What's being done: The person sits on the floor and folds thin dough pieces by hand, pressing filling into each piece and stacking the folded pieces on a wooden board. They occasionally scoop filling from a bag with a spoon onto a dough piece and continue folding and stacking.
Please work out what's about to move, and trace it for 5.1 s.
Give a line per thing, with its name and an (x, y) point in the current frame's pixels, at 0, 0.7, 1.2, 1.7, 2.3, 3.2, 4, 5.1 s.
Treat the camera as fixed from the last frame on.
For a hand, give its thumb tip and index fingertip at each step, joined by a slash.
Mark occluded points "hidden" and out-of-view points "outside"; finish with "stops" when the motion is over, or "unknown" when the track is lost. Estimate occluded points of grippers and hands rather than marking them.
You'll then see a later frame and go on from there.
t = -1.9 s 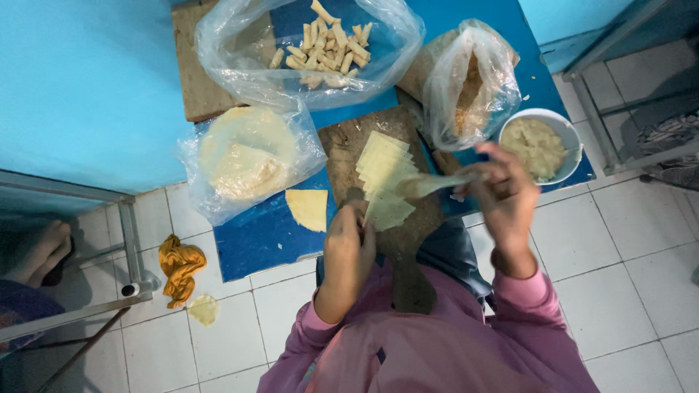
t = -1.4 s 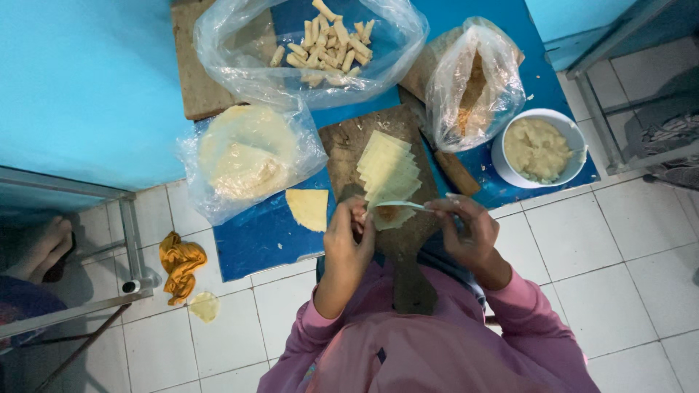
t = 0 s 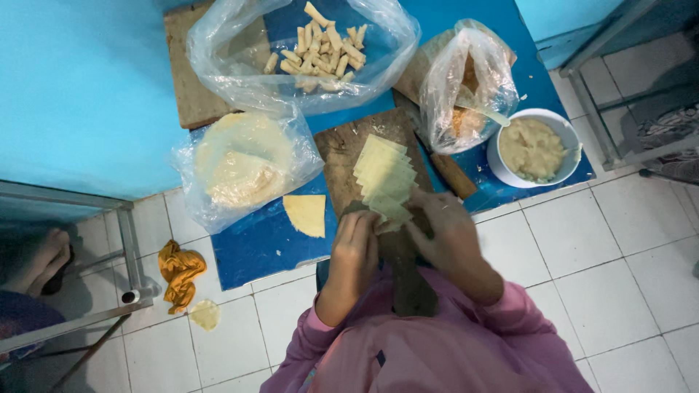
thin dough wrapper: (391, 216) (391, 218) (391, 217) (391, 214) (389, 210) (387, 210) (381, 204) (378, 196)
left hand: (371, 229)/(376, 215) (380, 227)/(379, 217) (381, 229)/(381, 217) (381, 230)/(382, 216) (381, 230)/(382, 216) (382, 232)/(380, 218) (375, 221)/(376, 209) (370, 211)/(373, 204)
right hand: (409, 219)/(413, 196) (408, 215)/(412, 179) (406, 213)/(417, 175) (404, 224)/(411, 185) (396, 222)/(407, 201) (403, 238)/(397, 215) (392, 218)/(385, 197) (394, 214)/(382, 188)

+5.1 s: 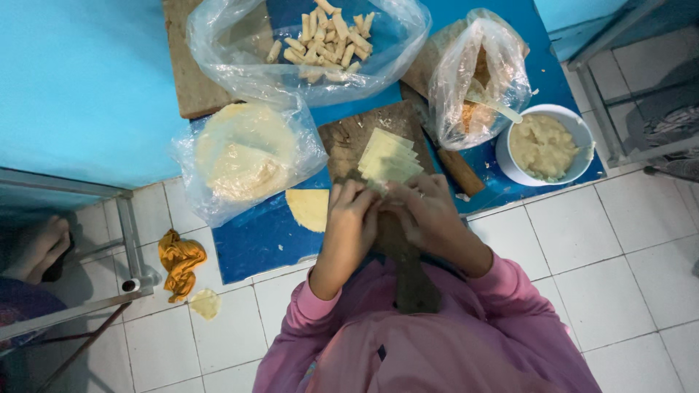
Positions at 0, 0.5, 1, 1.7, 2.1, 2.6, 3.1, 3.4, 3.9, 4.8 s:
pale plastic spoon: (497, 107) (497, 107) (497, 107) (497, 107) (493, 103) (488, 99) (491, 82) (490, 94) (511, 121) (396, 209)
thin dough wrapper: (381, 191) (382, 188) (387, 192) (399, 173) (389, 128) (372, 57) stops
thin dough wrapper: hidden hidden hidden hidden (392, 177) (392, 177) (391, 174) (389, 173) (379, 205) (379, 207)
left hand: (373, 206)/(376, 198) (372, 202)/(375, 191) (372, 205)/(370, 168) (384, 211)/(366, 174) (376, 202)/(366, 181) (380, 189)/(363, 177) (381, 184)/(369, 179) (382, 182)/(371, 170) (365, 213)/(353, 196) (359, 219)/(352, 203)
right hand: (397, 209)/(385, 182) (395, 199)/(384, 175) (396, 187)/(394, 158) (396, 188)/(383, 138) (446, 93)/(470, 48) (486, 106)/(501, 72) (506, 97)/(527, 46) (508, 95)/(529, 50) (550, 128)/(582, 84) (428, 217)/(438, 210)

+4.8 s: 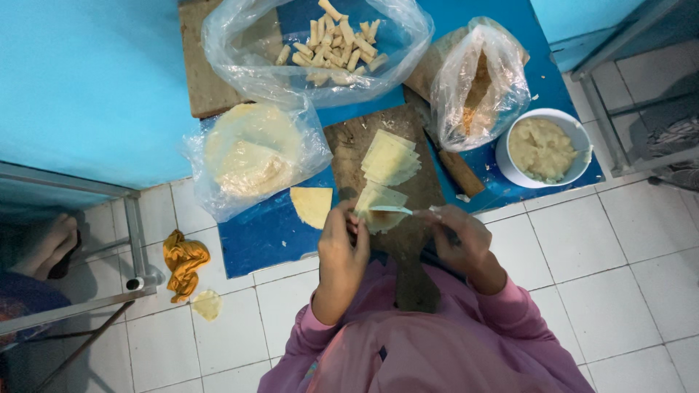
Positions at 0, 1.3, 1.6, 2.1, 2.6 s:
pale plastic spoon: (398, 211) (500, 117) stops
left hand: (361, 219)/(355, 203) (360, 224)/(355, 206) (360, 224)/(356, 209) (368, 221)/(361, 216) (375, 224)/(374, 214)
right hand: (429, 219)/(439, 211) (377, 227)/(371, 197) (383, 220)/(376, 191) (407, 220)/(413, 185) (395, 217)/(406, 184)

